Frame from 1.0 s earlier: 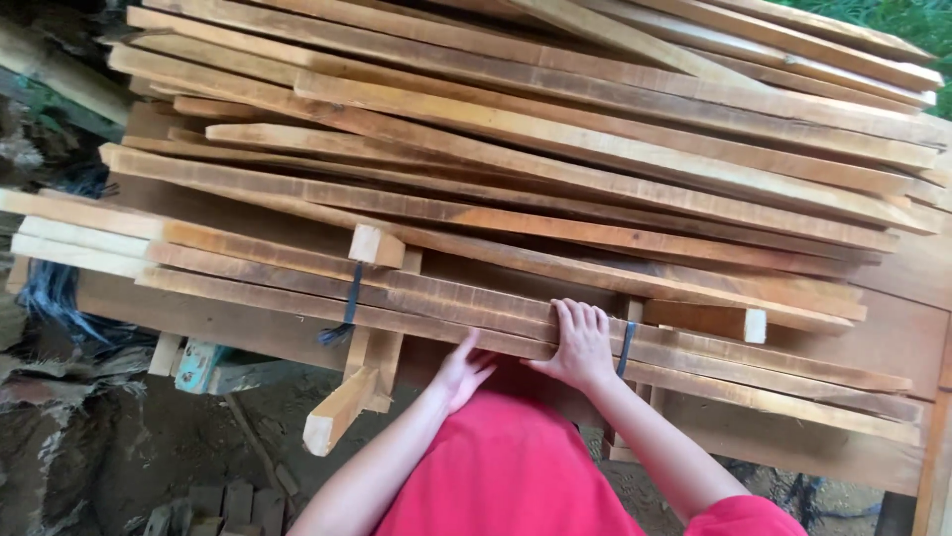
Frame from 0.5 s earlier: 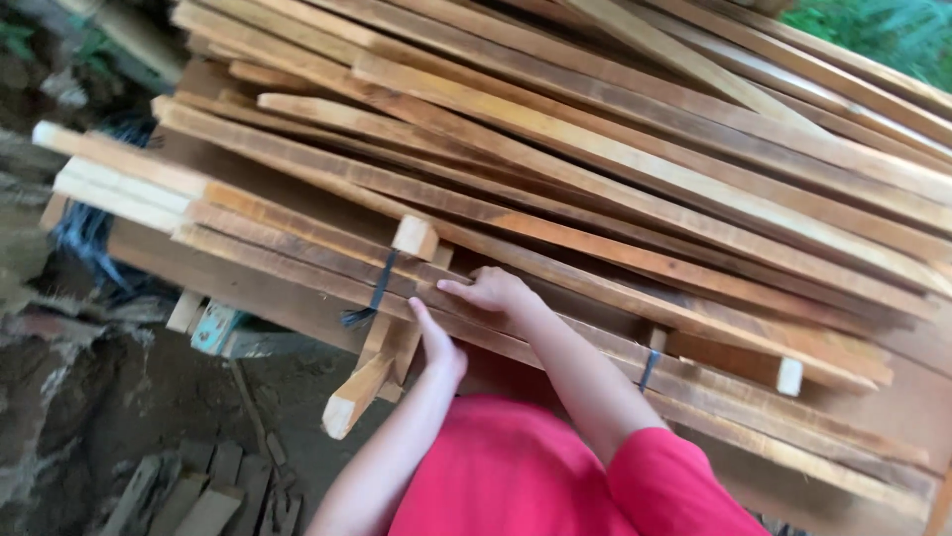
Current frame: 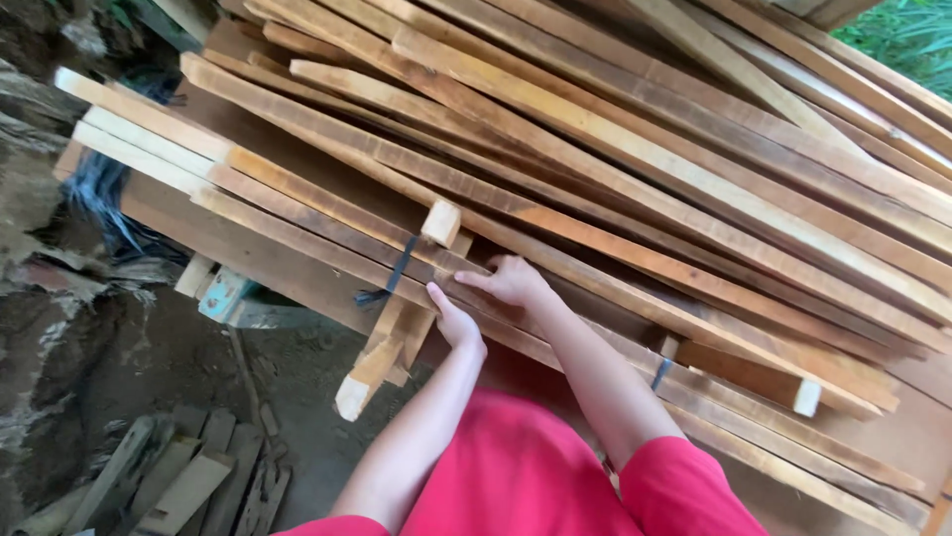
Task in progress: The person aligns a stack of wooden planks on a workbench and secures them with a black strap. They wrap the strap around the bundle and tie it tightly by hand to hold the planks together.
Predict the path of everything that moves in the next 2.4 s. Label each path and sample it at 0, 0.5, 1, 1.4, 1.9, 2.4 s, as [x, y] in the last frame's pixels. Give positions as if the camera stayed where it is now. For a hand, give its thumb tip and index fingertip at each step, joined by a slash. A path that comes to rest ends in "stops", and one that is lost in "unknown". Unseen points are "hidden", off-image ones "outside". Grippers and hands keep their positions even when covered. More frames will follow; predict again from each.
stack of long wooden planks: [469, 298] [503, 314] [521, 313] [523, 316] [521, 312] [486, 297]
left hand: [431, 279]/[448, 292] [430, 292]/[439, 309] [495, 292]/[494, 316] [493, 294]/[491, 315] [499, 292]/[496, 313] [481, 298]/[479, 309]
right hand: [459, 278]/[486, 276] [620, 361]/[630, 340] [599, 350]/[615, 344] [600, 353]/[616, 344] [586, 324]/[599, 327] [517, 298]/[534, 299]

